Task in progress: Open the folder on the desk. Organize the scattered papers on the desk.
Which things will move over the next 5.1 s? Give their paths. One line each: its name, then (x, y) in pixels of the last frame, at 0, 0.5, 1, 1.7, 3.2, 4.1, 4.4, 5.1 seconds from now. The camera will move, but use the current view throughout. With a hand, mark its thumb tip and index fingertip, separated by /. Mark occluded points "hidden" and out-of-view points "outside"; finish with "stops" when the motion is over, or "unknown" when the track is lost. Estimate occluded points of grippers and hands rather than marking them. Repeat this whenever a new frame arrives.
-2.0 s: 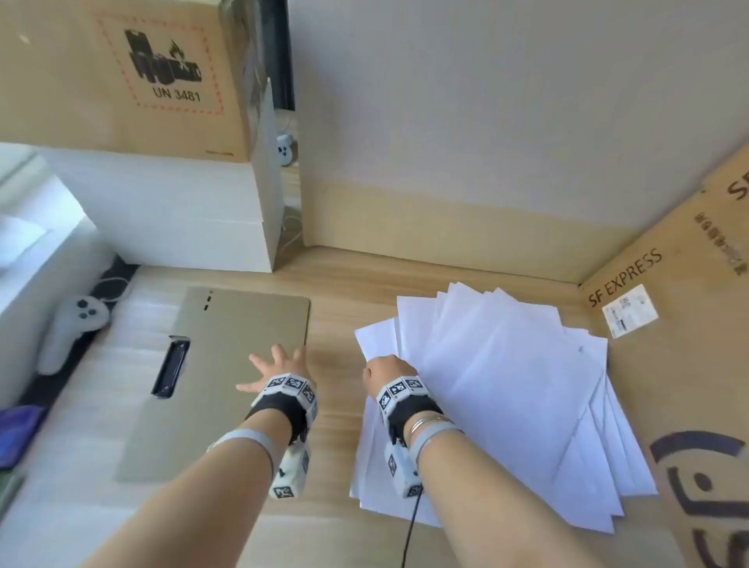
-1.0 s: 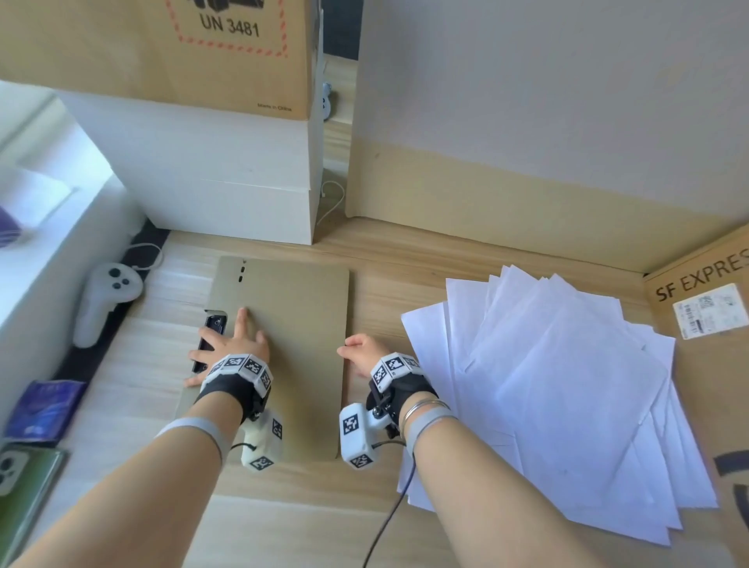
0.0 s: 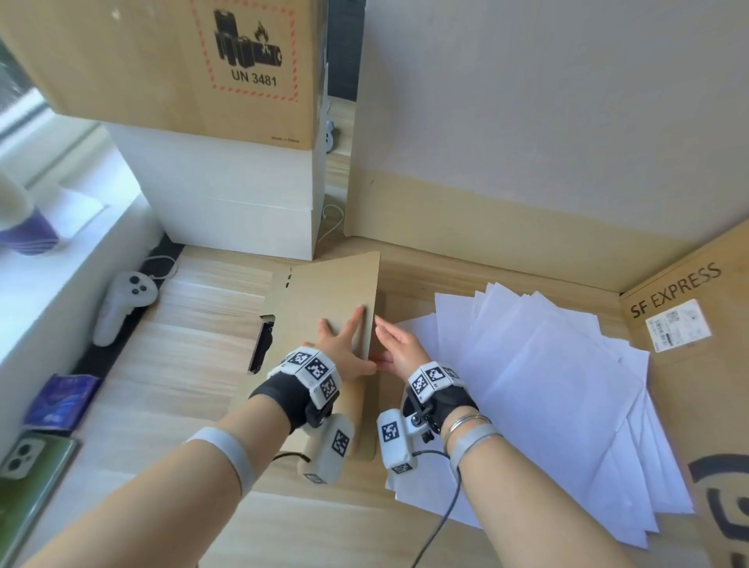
olive-tan clipboard folder: (322, 345) (310, 352) (291, 344) (272, 364) (311, 356) stops
stack of white papers: (558, 412) (558, 412) (558, 412) (558, 412) (560, 412) (518, 364) (481, 359) (454, 357)
left hand: (375, 367)/(359, 305) (300, 325)/(307, 267) (210, 302)/(222, 240) (213, 355)/(210, 327) (494, 381)/(493, 367) (469, 365)/(462, 356) (432, 356)/(427, 347) (408, 356)/(404, 346)
right hand: (378, 330)/(376, 317) (361, 365)/(394, 350) (396, 364)/(396, 351) (405, 377)/(418, 363) (587, 424)/(610, 422) (569, 375)/(564, 380) (556, 395)/(598, 395) (646, 387)/(639, 377)

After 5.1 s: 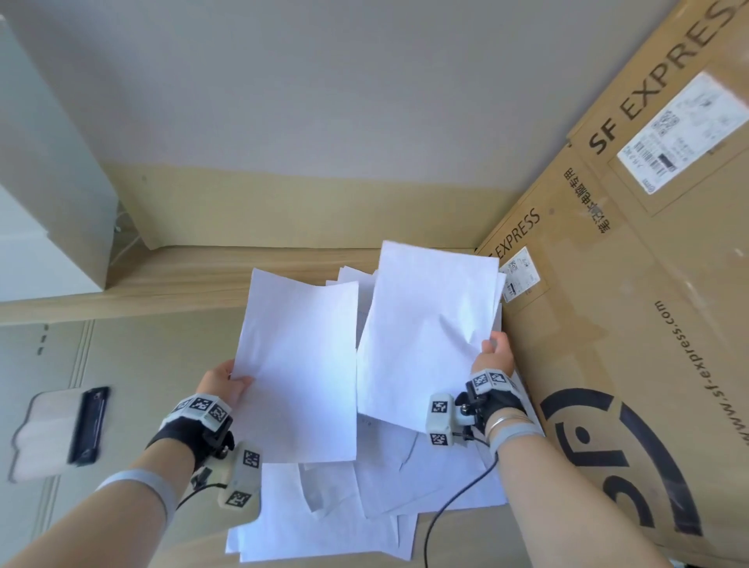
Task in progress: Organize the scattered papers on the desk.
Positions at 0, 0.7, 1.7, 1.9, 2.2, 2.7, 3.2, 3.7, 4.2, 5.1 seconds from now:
stack of white papers: (298, 369) (322, 375) (329, 367) (333, 365) (349, 362) (346, 362) (341, 356) (304, 377) (267, 376) (265, 378)
left hand: (248, 380)/(246, 367) (263, 395)/(273, 377) (276, 381)/(277, 363) (280, 382)/(280, 364) (293, 379)/(296, 363) (301, 374)/(294, 357) (316, 377)/(305, 367) (257, 380)/(249, 372) (221, 392)/(212, 383) (221, 388)/(211, 380)
right hand: (492, 346)/(487, 335) (389, 354)/(384, 351) (416, 381)/(456, 347) (430, 364)/(430, 361) (422, 352)/(414, 343) (405, 332)/(399, 344) (391, 356)/(390, 334) (387, 360)/(394, 356) (368, 378)/(403, 338) (387, 396)/(406, 386)

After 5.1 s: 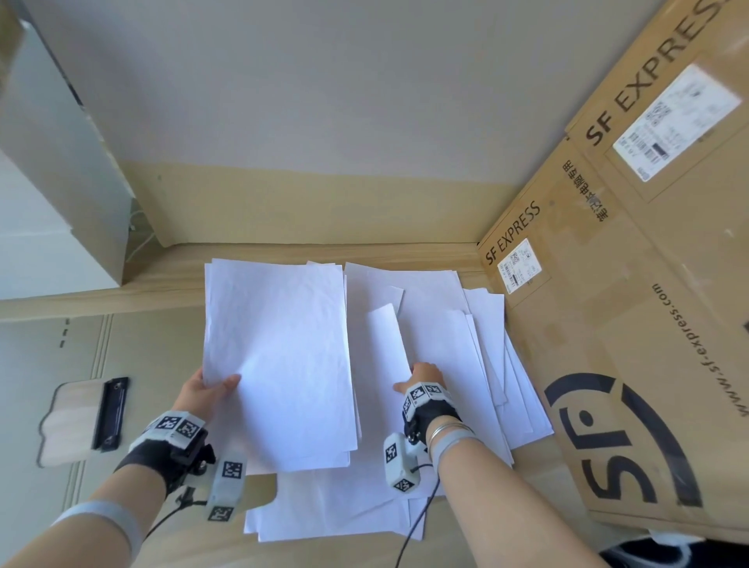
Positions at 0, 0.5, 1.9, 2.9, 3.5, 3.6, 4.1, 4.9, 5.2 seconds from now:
stack of white papers: (279, 365) (273, 356) (332, 357) (344, 258) (348, 282) (347, 288) (346, 297) (323, 348) (313, 350)
left hand: (236, 377)/(225, 371) (231, 370)/(220, 365) (287, 344)/(266, 339) (303, 298)/(285, 266) (313, 308)/(287, 269) (303, 306)/(281, 260) (296, 298)/(284, 270) (283, 362)/(277, 367) (275, 367)/(265, 371)
right hand: (395, 384)/(413, 375) (401, 369)/(410, 370) (403, 355)/(403, 338) (404, 300)/(413, 282) (394, 289)/(407, 273) (395, 293)/(409, 278) (388, 297)/(406, 278) (420, 352)/(432, 345) (454, 389)/(486, 372)

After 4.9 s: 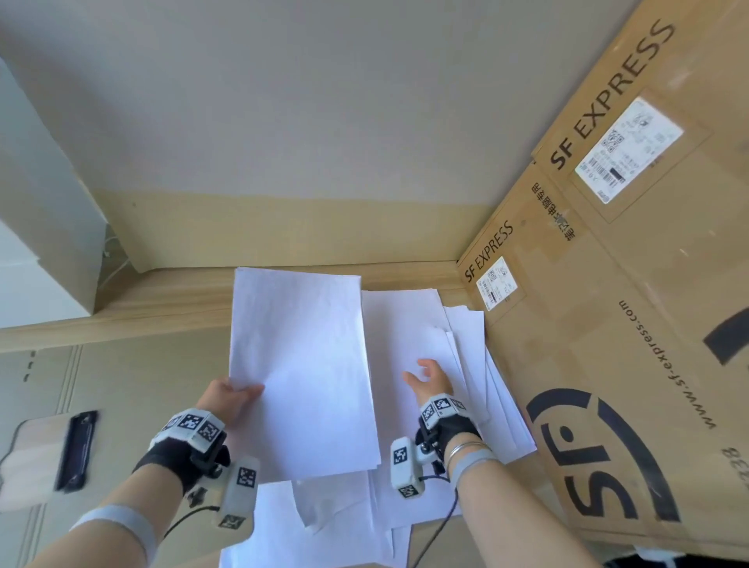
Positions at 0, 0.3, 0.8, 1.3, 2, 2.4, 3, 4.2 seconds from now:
stack of white papers: (302, 372) (293, 374) (272, 380) (321, 387) (313, 396) (307, 391) (277, 396) (341, 333)
left hand: (260, 388)/(255, 393) (253, 394)/(243, 398) (232, 401)/(221, 409) (266, 407)/(267, 414) (266, 398)/(263, 395) (259, 398)/(256, 392) (230, 405)/(223, 398) (284, 351)/(276, 323)
right hand: (401, 373)/(414, 365) (437, 408)/(468, 389) (464, 376)/(466, 374) (379, 363)/(380, 353) (404, 365)/(409, 356) (433, 382)/(466, 364) (479, 356)/(481, 351) (387, 341)/(394, 318)

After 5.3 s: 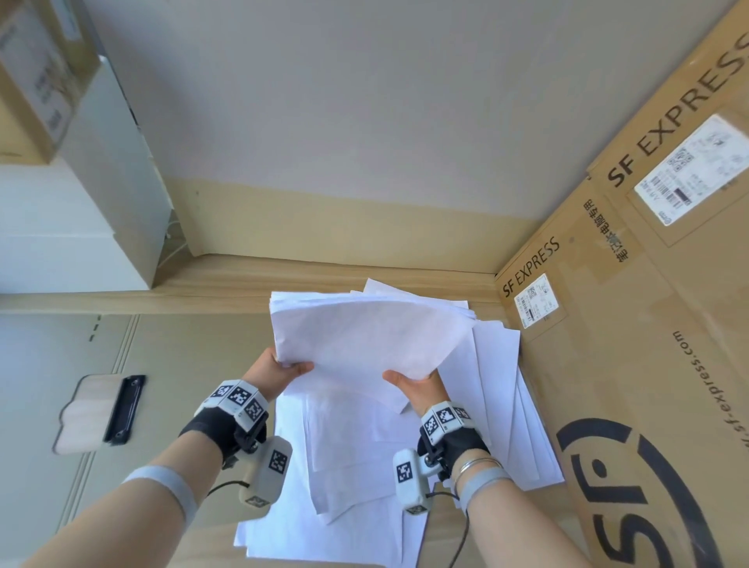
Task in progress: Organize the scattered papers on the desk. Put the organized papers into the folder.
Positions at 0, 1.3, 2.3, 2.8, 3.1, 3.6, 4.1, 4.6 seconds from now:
olive-tan clipboard folder: (129, 408) (129, 408) (124, 435) (126, 431) (127, 431) (123, 430) (109, 418) (109, 418)
stack of white papers: (365, 340) (207, 399) (187, 410) (180, 414) (180, 413) (180, 414) (184, 399) (184, 399)
left hand: (313, 365)/(311, 346) (131, 400)/(128, 409) (111, 400)/(108, 401) (112, 400)/(130, 382) (115, 399)/(131, 380) (126, 401)/(135, 383) (135, 401)/(144, 382) (248, 364)/(252, 357)
right hand: (381, 371)/(396, 363) (237, 413)/(270, 409) (219, 420)/(261, 418) (233, 418)/(277, 408) (218, 418)/(270, 414) (226, 423)/(270, 410) (266, 404)/(263, 399) (407, 382)/(407, 384)

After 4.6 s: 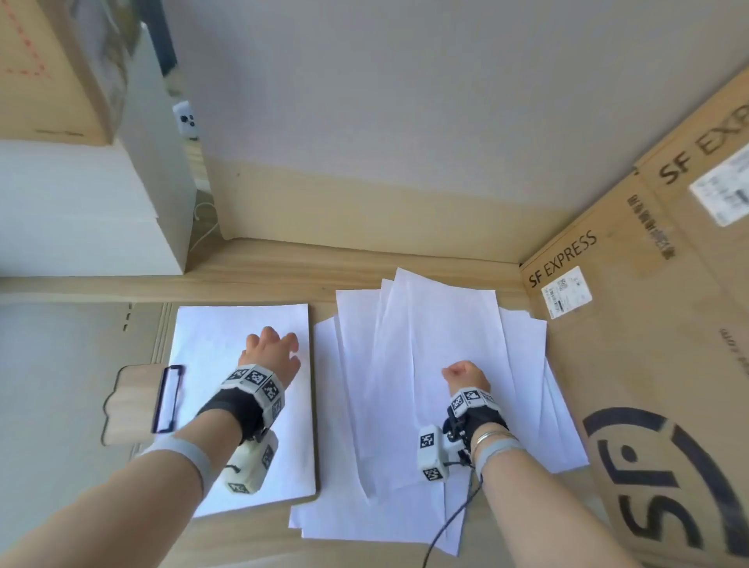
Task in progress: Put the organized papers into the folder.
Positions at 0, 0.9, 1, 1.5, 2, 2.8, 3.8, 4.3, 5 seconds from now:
white paper sheet: (456, 357) (426, 326) (403, 334) (355, 348) (357, 349) (352, 363) (306, 364) (315, 366) (334, 367)
bunch of loose white sheets: hidden (503, 367) (503, 367) (454, 352) (479, 373) (479, 357) (414, 403) (416, 405) (452, 375)
left hand: (293, 353)/(293, 345) (382, 341)/(363, 333) (368, 350)/(362, 342) (311, 365)/(307, 353) (310, 367)/(309, 354) (304, 377)/(301, 365) (255, 390)/(251, 378) (264, 389)/(262, 377) (283, 384)/(281, 372)
right hand: (445, 371)/(444, 373) (470, 358)/(466, 352) (450, 362)/(445, 359) (450, 379)/(484, 353) (509, 402)/(524, 408) (525, 384)/(519, 378) (447, 393)/(446, 391) (415, 404)/(435, 384) (477, 383)/(488, 386)

